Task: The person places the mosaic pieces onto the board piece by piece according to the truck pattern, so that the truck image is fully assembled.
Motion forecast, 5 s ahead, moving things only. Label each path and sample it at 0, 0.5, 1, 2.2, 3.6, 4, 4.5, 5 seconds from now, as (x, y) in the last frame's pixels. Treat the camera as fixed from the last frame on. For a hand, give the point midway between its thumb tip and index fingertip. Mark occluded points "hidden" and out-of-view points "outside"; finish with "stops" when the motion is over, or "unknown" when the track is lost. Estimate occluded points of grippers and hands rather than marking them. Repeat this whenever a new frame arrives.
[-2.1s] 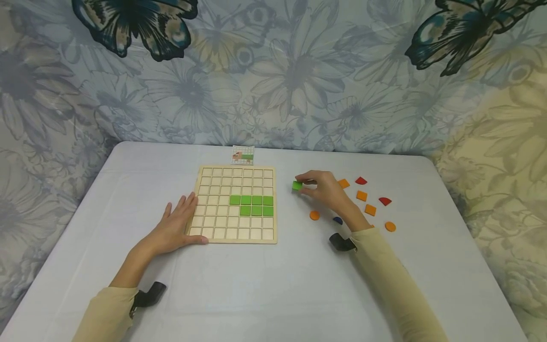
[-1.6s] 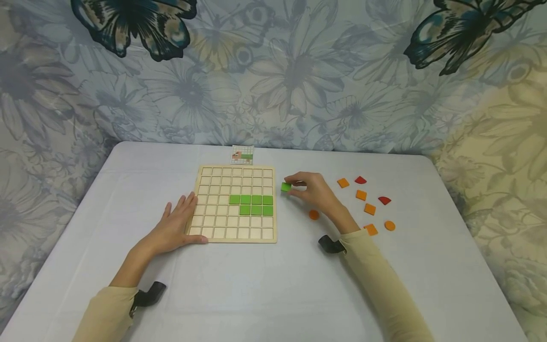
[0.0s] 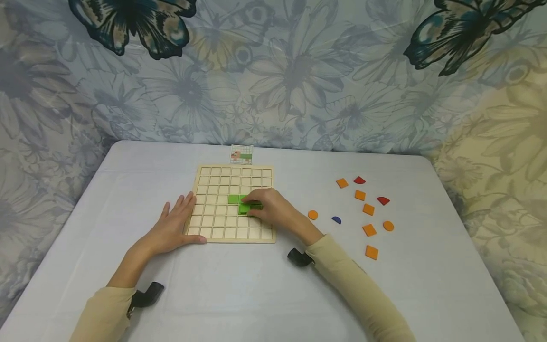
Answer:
green square tile: (244, 206) (239, 207) (233, 209) stops
right hand: (251, 209) (243, 208) (238, 211) (256, 204) (316, 184) (336, 181) (350, 181) (351, 182)

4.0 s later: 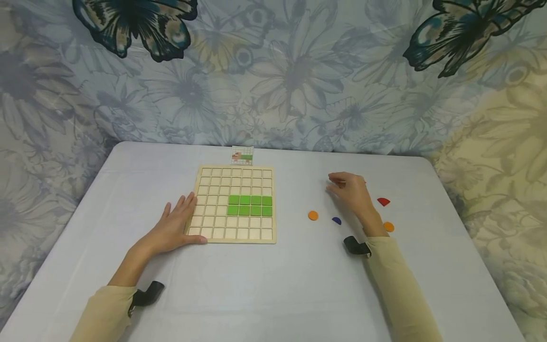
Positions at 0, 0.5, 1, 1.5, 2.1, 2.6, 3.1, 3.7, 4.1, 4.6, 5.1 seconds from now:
orange square tile: hidden (343, 183) (342, 184) (334, 182) (317, 184) (302, 186) (287, 188) (267, 190) (256, 191) (241, 195) (232, 200)
right hand: (336, 182) (350, 182) (352, 183) (343, 181) (327, 184) (310, 185) (294, 188) (273, 190) (261, 190) (246, 195) (237, 199)

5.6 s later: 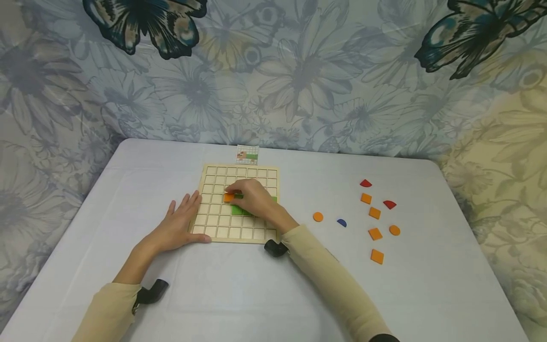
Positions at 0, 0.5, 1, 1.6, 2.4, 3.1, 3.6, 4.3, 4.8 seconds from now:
right hand: (233, 197) (231, 198) (232, 198) (236, 198) (264, 196) (294, 196) (322, 197) (357, 198) (374, 197)

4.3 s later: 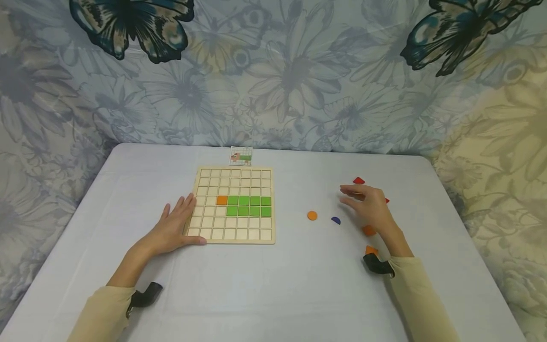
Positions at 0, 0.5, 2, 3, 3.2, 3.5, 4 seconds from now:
orange square tile: (359, 196) (359, 196) (334, 188) (300, 186) (293, 186) (284, 188) (269, 189)
right hand: (349, 195) (367, 194) (345, 188) (309, 185) (303, 186) (293, 187) (277, 189)

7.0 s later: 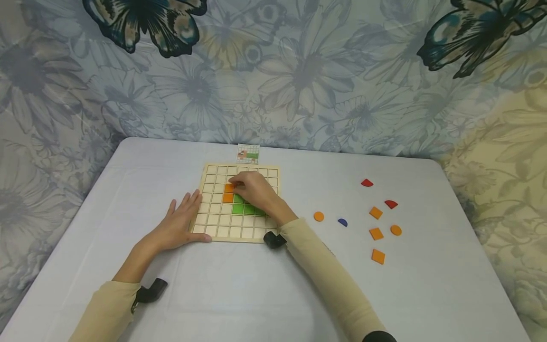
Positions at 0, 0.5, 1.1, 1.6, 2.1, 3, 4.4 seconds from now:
right hand: (237, 186) (258, 182) (282, 178) (297, 176) (321, 177) (365, 186) (405, 204)

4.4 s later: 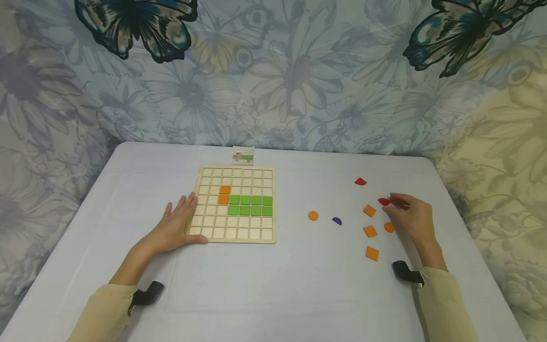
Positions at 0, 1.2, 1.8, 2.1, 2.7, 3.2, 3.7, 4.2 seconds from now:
red quarter-circle tile: (385, 201) (369, 193) (350, 186) (344, 185) (329, 183) (313, 180) (304, 178) (289, 175)
right hand: (397, 201) (379, 193) (362, 187) (355, 185) (340, 183) (324, 180) (314, 176) (298, 174)

